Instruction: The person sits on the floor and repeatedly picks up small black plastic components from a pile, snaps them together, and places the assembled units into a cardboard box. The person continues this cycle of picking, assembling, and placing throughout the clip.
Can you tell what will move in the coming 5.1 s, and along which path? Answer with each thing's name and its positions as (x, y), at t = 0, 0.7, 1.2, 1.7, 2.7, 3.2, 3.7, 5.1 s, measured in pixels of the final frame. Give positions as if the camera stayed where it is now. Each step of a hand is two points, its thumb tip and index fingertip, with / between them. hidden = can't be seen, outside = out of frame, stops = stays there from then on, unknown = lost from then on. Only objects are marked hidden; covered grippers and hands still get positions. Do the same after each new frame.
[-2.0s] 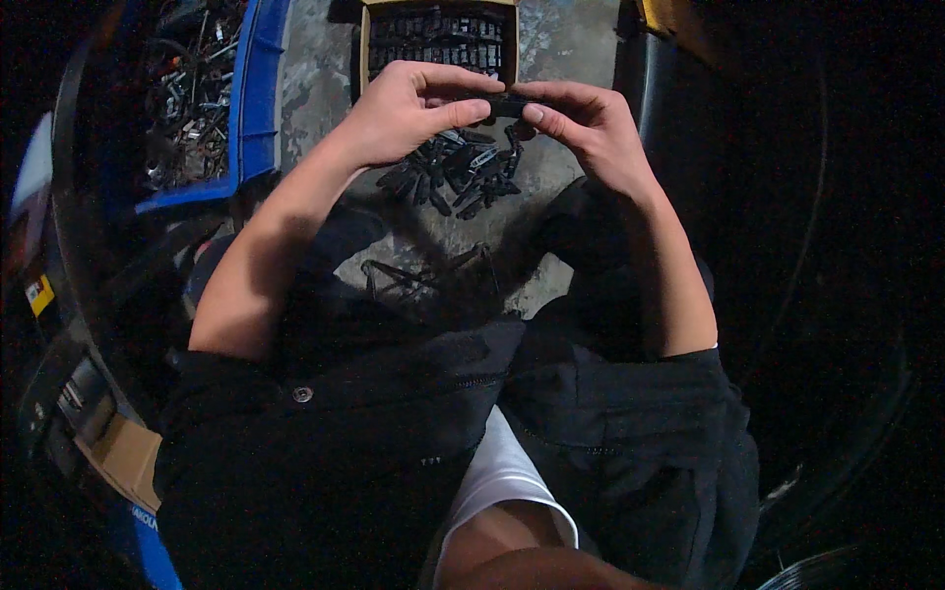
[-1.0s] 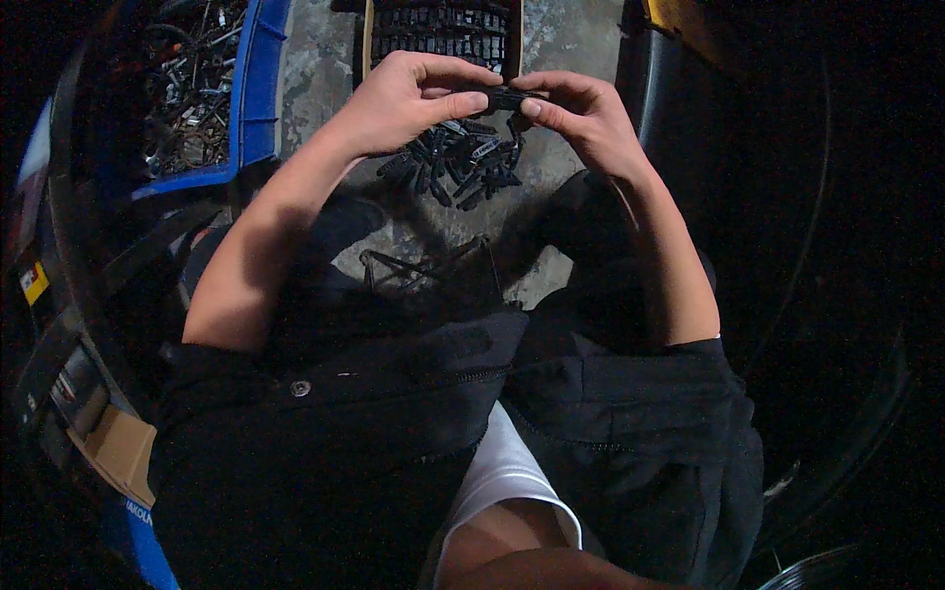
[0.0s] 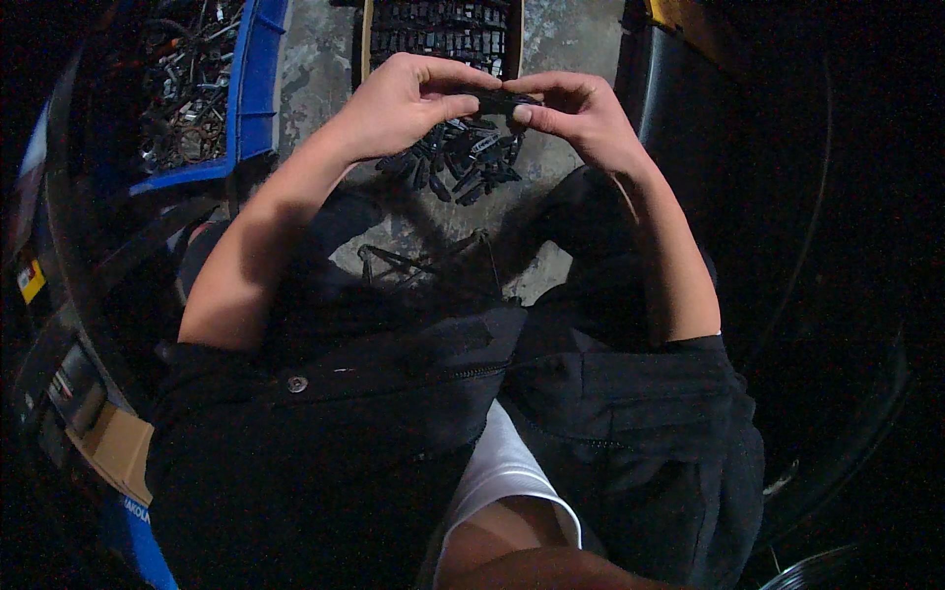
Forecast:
black plastic clip assembly: (498, 102) (492, 83) (493, 77) stops
left hand: (476, 107)/(492, 89) (478, 85)/(490, 69) (490, 93)/(495, 70) (483, 86)/(495, 63) (482, 84)/(500, 56) (482, 84)/(499, 56) (484, 87)/(494, 62) (481, 75)/(490, 62)
right hand: (518, 115)/(506, 88) (524, 95)/(515, 71) (518, 90)/(512, 74) (536, 71)/(516, 67) (543, 68)/(513, 70) (543, 69)/(514, 70) (519, 87)/(514, 76) (524, 82)/(508, 67)

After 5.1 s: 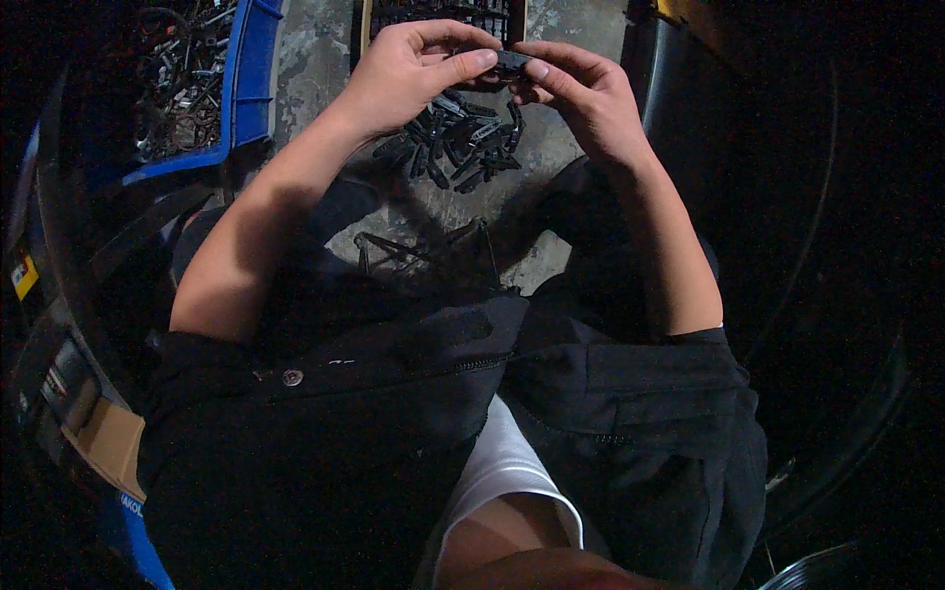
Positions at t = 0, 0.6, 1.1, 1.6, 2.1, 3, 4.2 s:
black plastic clip assembly: (505, 63) (500, 67) (466, 36) (482, 68) (486, 76) (493, 69) (499, 69)
left hand: (488, 61)/(497, 47) (491, 84)/(495, 60) (469, 32)/(490, 13) (476, 48)/(491, 55) (486, 70)/(491, 71) (491, 84)/(498, 61) (493, 95)/(494, 62)
right hand: (532, 69)/(515, 53) (520, 81)/(522, 57) (522, 76)/(520, 54) (518, 86)/(507, 60) (517, 94)/(492, 69) (516, 84)/(510, 61) (511, 89)/(513, 59)

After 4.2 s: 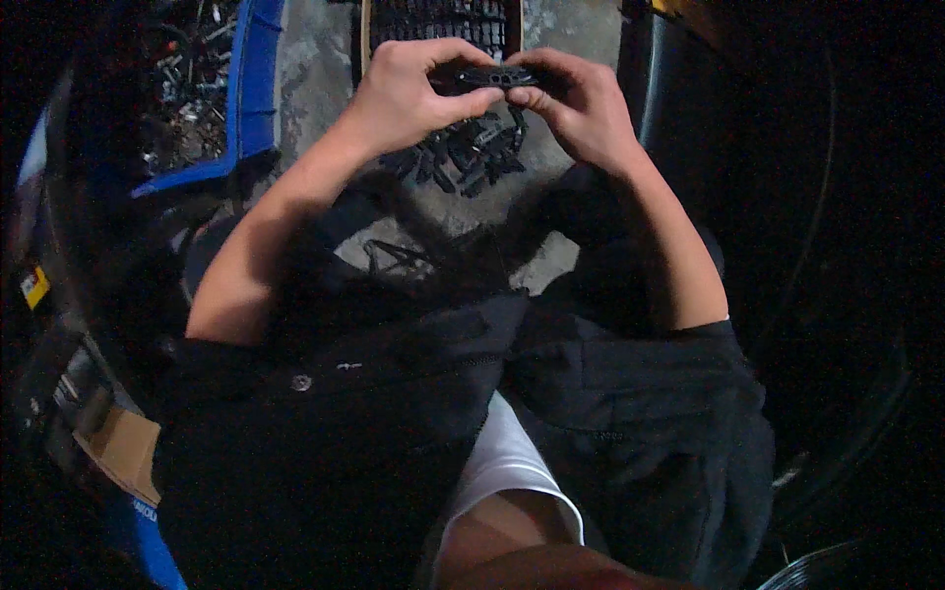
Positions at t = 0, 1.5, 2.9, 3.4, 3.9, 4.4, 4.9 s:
black plastic clip assembly: (496, 77) outside outside outside outside outside outside
left hand: (491, 102)/(490, 70) outside outside outside outside (512, 12)/outside (519, 22)/outside
right hand: (508, 95)/(510, 66) (563, 35)/outside (559, 15)/outside (568, 16)/outside (561, 5)/outside (547, 12)/outside (544, 12)/outside

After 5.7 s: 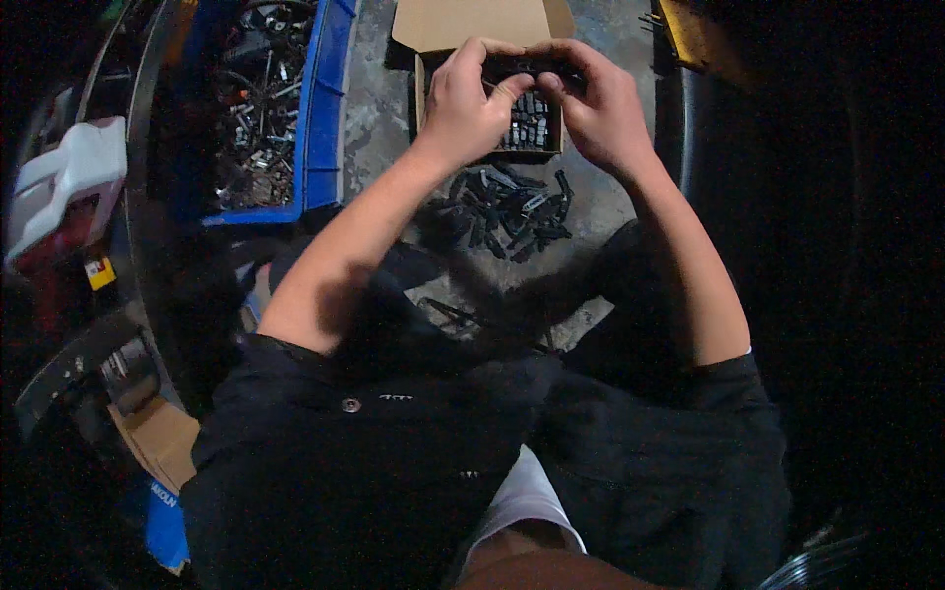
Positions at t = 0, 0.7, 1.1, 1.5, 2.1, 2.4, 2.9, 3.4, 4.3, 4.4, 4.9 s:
black plastic clip assembly: (520, 66) (522, 158) (517, 169) (526, 136) (537, 114) (522, 117) (523, 120) (529, 123) (531, 115) stops
left hand: (524, 75)/(512, 53) (511, 174)/(512, 144) (510, 190)/(510, 158) (509, 151)/(516, 109) (514, 136)/(518, 92) (499, 140)/(500, 94) (503, 141)/(495, 95) (508, 139)/(508, 92) (504, 124)/(516, 100) stops
right hand: (546, 76)/(539, 50) (527, 182)/(530, 159) (520, 195)/(533, 175) (536, 152)/(521, 153) (533, 124)/(519, 106) (532, 121)/(516, 109) (530, 120)/(515, 109) (533, 122)/(523, 113) (533, 116)/(530, 123) (532, 116)/(530, 124) (526, 122)/(534, 124)

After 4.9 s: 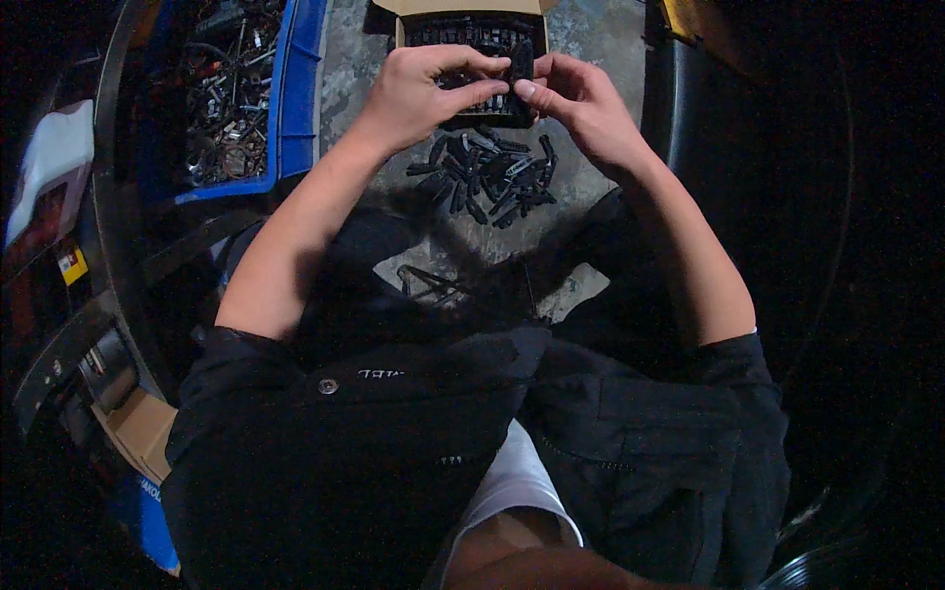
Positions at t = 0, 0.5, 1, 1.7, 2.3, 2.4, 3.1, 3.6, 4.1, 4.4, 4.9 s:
black plastic clip assembly: (521, 80) (534, 55) (500, 71) (506, 78) stops
left hand: (491, 87)/(503, 59) (473, 47)/(487, 31) (477, 89)/(500, 52) (492, 95)/(502, 59) (491, 88)/(497, 40) (486, 92)/(494, 41) (485, 96)/(490, 58) (491, 97)/(496, 58) (492, 94)/(495, 57) (493, 96)/(499, 56) (484, 97)/(491, 63)
right hand: (516, 87)/(524, 88) (542, 61)/(542, 63) (535, 84)/(527, 67) (536, 97)/(536, 69) (538, 95)/(533, 63) (538, 97)/(532, 65) (538, 96)/(533, 63) (539, 98)/(534, 65) (538, 100)/(536, 66) (538, 97)/(536, 66) (538, 99)/(526, 62)

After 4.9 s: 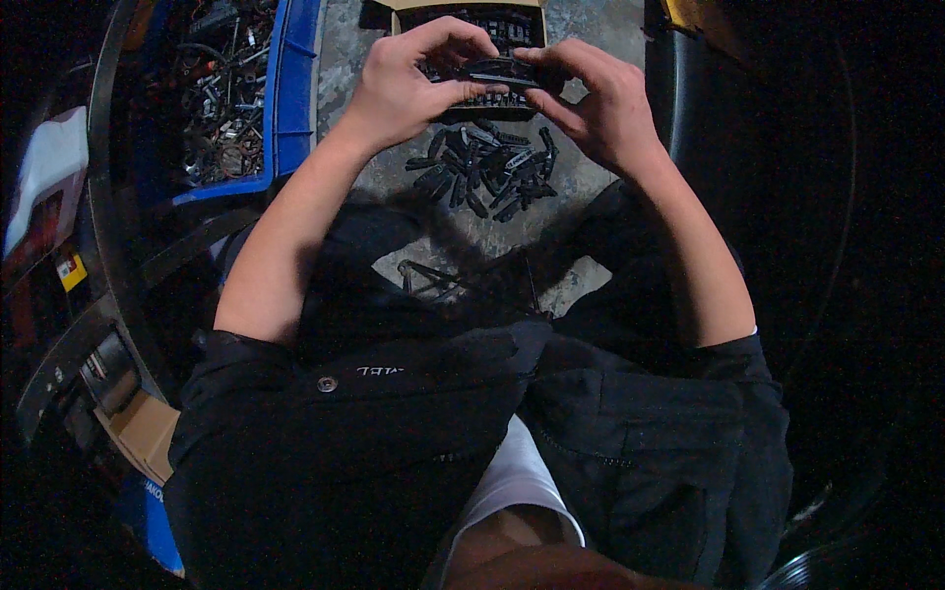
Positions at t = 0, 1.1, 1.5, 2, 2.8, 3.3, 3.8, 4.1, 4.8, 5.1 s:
black plastic clip assembly: (501, 71) (499, 69) (498, 68) (489, 55) (500, 61) (504, 63) (494, 52) stops
left hand: (478, 88)/(483, 53) (485, 84)/(485, 49) (482, 85)/(481, 48) (477, 76)/(492, 27) (492, 56)/(508, 57) (495, 65)/(509, 62) (463, 65)/(502, 35) (459, 70)/(508, 45) (455, 73)/(505, 46) (463, 67)/(501, 40)

